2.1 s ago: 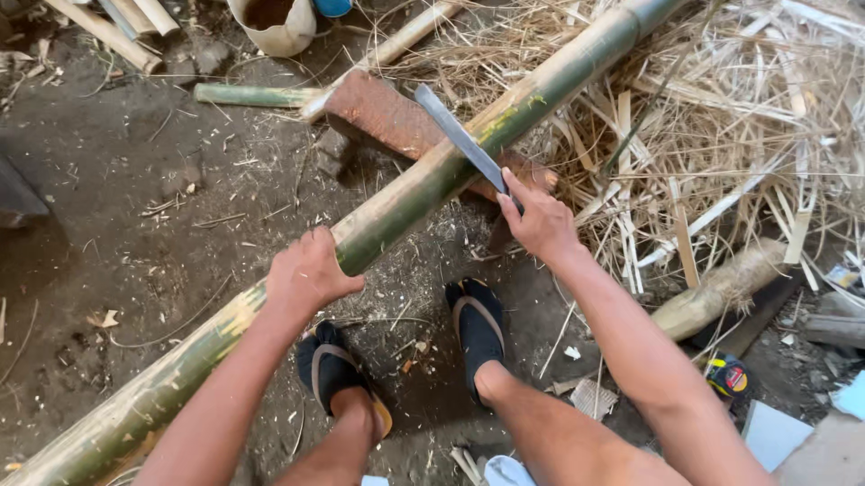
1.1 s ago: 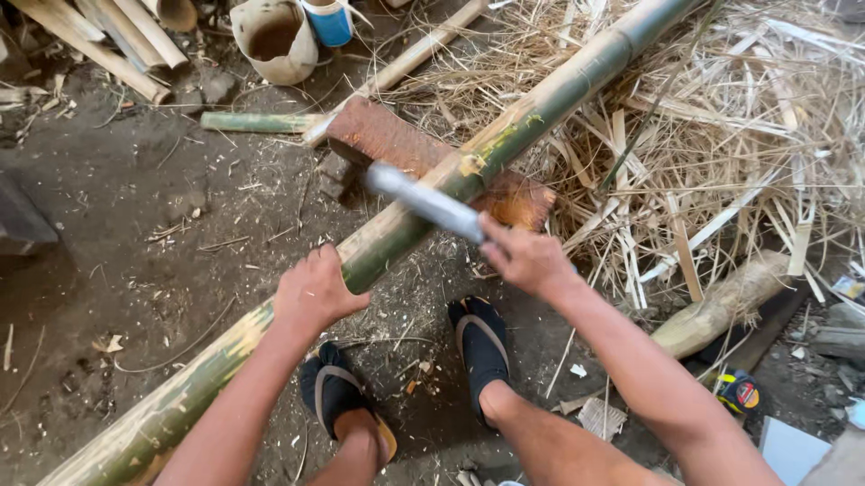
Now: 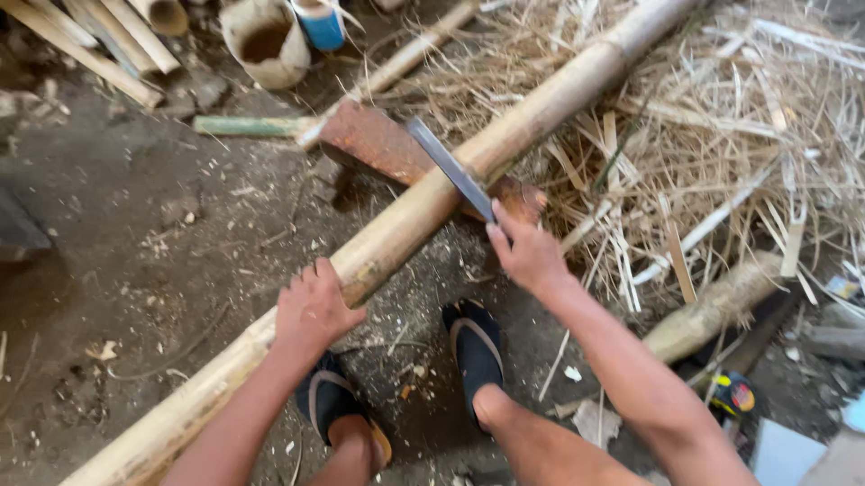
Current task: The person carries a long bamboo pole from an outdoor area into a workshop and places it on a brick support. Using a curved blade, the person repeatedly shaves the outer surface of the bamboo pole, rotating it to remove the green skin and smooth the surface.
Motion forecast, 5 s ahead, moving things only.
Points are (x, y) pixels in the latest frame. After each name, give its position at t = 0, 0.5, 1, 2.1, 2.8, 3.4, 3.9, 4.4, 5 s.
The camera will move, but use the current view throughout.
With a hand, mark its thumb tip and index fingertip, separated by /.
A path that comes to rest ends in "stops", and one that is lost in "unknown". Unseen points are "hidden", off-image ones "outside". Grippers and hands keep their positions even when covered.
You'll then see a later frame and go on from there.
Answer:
long bamboo pole: (401, 227) (395, 221) (387, 214) (384, 218) (388, 209) (395, 222) (401, 204) (396, 203) (388, 214)
machete with dark handle: (457, 175) (442, 169) (452, 159) (424, 186) (462, 157) (444, 171) (398, 231) (384, 238) (452, 151)
left hand: (361, 312)/(318, 270) (361, 306)/(319, 267) (353, 296)/(311, 271) (346, 295)/(308, 267) (350, 292)/(314, 263) (358, 305)/(314, 274) (360, 304)/(314, 267) (353, 295)/(309, 268) (351, 291)/(309, 262)
right hand: (482, 232)/(485, 205) (482, 222)/(483, 200) (493, 212)/(496, 200) (467, 238)/(466, 210) (501, 200)/(506, 175) (466, 233)/(469, 202) (458, 259)/(453, 229) (453, 261)/(445, 229) (477, 196)/(484, 169)

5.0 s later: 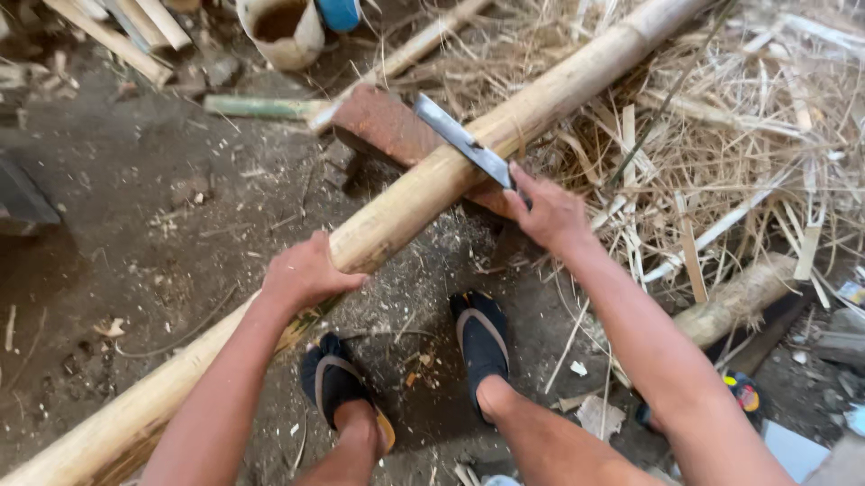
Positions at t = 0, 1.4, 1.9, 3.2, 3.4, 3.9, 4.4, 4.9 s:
machete with dark handle: (470, 147) (552, 119) (403, 248) (473, 167) (459, 178) (456, 194) (464, 162) (444, 190)
right hand: (494, 193)/(502, 166) (549, 160)/(559, 138) (474, 257)/(473, 234) (515, 223)/(542, 191) (490, 241)/(518, 243) (503, 235)/(527, 229) (495, 235)/(521, 233) (497, 224)/(522, 221)

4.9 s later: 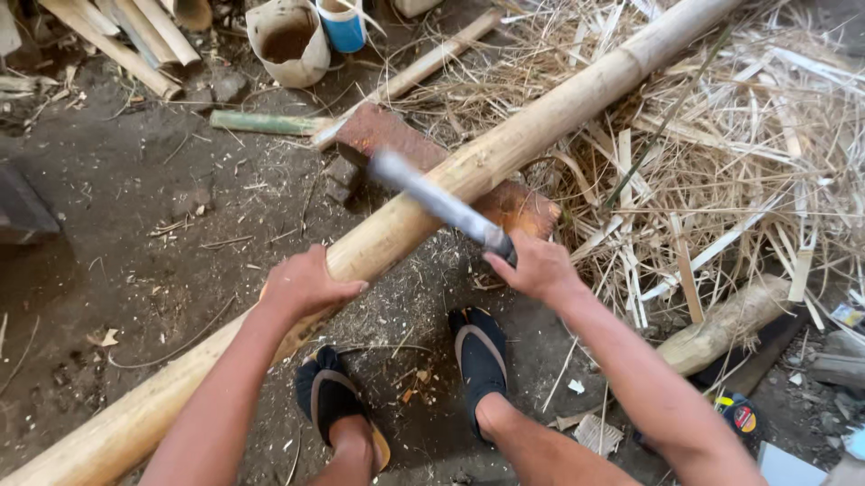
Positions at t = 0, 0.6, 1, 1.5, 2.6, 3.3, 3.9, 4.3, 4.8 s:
long bamboo pole: (403, 221) (408, 215) (408, 202) (397, 230) (402, 219) (390, 242) (398, 214) (399, 208) (406, 218)
machete with dark handle: (446, 207) (531, 145) (568, 150) (423, 221) (482, 168) (431, 228) (460, 165) (472, 155) (562, 131)
left hand: (365, 289)/(321, 264) (358, 288)/(321, 266) (354, 280)/(315, 255) (359, 289)/(321, 262) (355, 289)/(316, 261) (358, 299)/(319, 269) (343, 283)/(316, 263) stops
right hand: (497, 241)/(522, 239) (530, 207)/(559, 212) (543, 214)/(569, 223) (475, 271)/(502, 260) (496, 235)/(523, 230) (486, 270)/(513, 264) (484, 237)/(515, 237) (495, 227)/(523, 222) (554, 189)/(572, 204)

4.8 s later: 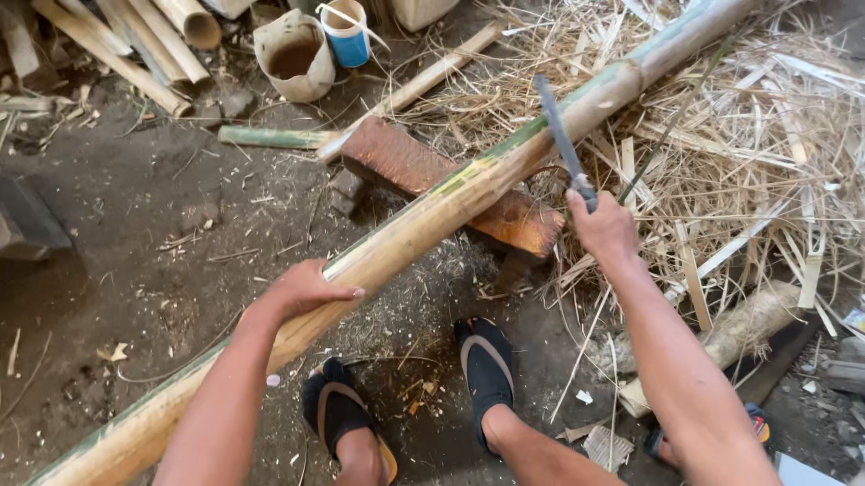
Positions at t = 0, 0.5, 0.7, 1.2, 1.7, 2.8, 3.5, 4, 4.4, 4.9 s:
long bamboo pole: (411, 229) (412, 229) (406, 247) (409, 226) (414, 222) (414, 237) (407, 236) (415, 223) (407, 231) (415, 240)
machete with dark handle: (564, 142) (470, 182) (438, 239) (496, 168) (551, 148) (495, 188) (451, 218) (421, 249) (449, 218) (525, 192)
left hand: (353, 293)/(328, 275) (355, 291)/(338, 282) (358, 293)/(335, 283) (355, 290)/(336, 283) (357, 281)/(341, 276) (369, 307)/(331, 271) (363, 306)/(327, 277) (359, 301)/(328, 262) (359, 299)/(329, 268) (359, 309)/(323, 255)
right hand: (558, 199)/(576, 213) (497, 245)/(524, 248) (489, 268)/(517, 255) (516, 239)/(538, 230) (543, 212)/(566, 217) (514, 264)/(541, 259) (498, 272)/(517, 267) (484, 281)/(509, 264) (502, 269)/(524, 267) (546, 247)/(569, 250)

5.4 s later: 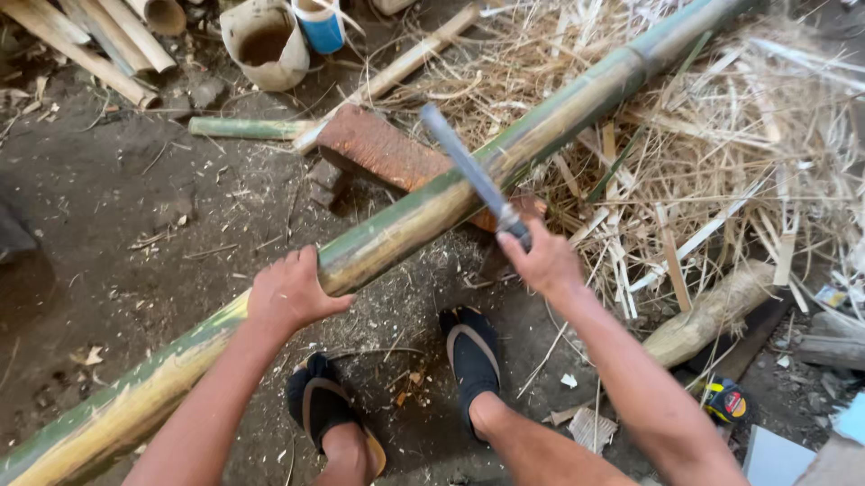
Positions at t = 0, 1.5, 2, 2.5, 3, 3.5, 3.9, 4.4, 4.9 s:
long bamboo pole: (403, 227) (409, 237) (404, 235) (402, 247) (399, 239) (409, 237) (406, 238) (405, 239) (415, 231)
machete with dark handle: (474, 174) (493, 172) (448, 203) (435, 234) (412, 241) (415, 254) (441, 224) (512, 163) (613, 138)
left hand: (347, 301)/(303, 263) (354, 311)/(314, 261) stops
right hand: (494, 241)/(518, 242) (516, 239)/(541, 246) (489, 269)/(512, 270) (490, 275)/(513, 259) (477, 277)/(503, 267) (484, 294)/(509, 276) (509, 256)/(536, 257) (526, 231)/(557, 233) (595, 194)/(606, 217)

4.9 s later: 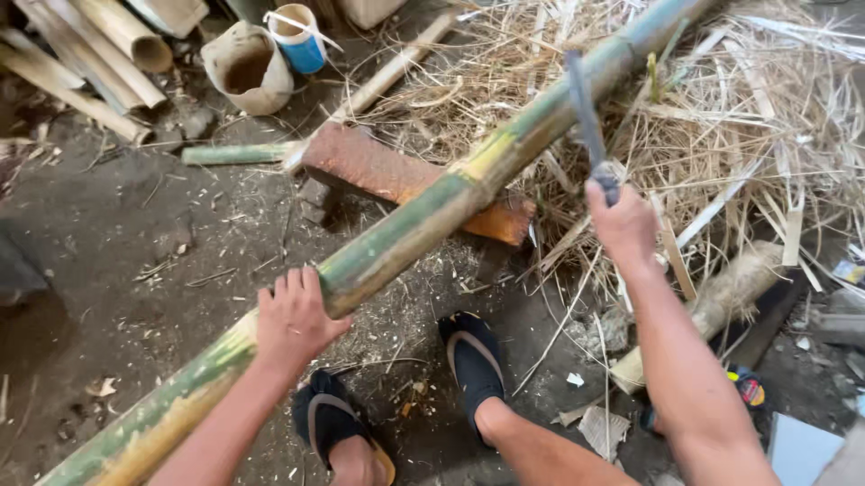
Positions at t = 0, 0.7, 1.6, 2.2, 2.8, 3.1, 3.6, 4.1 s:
long bamboo pole: (400, 238) (332, 183) (318, 213) (344, 228) (365, 264) (373, 263) (385, 255) (375, 254)
machete with dark handle: (591, 127) (506, 165) (420, 184) (432, 154) (382, 209) (405, 201) (372, 279) (421, 173)
left hand: (349, 320)/(305, 270) (414, 167)/(381, 113) (342, 240)/(317, 201) (327, 292)/(293, 241) (353, 331)/(326, 295) (363, 331)/(324, 305) (363, 330)/(323, 301) (357, 326)/(321, 299)
right hand: (578, 185)/(592, 207) (522, 217)/(541, 229) (451, 248)/(476, 242) (457, 218)/(484, 205) (441, 252)/(474, 243) (451, 255)/(475, 252) (447, 281)/(476, 263) (453, 248)/(484, 234)

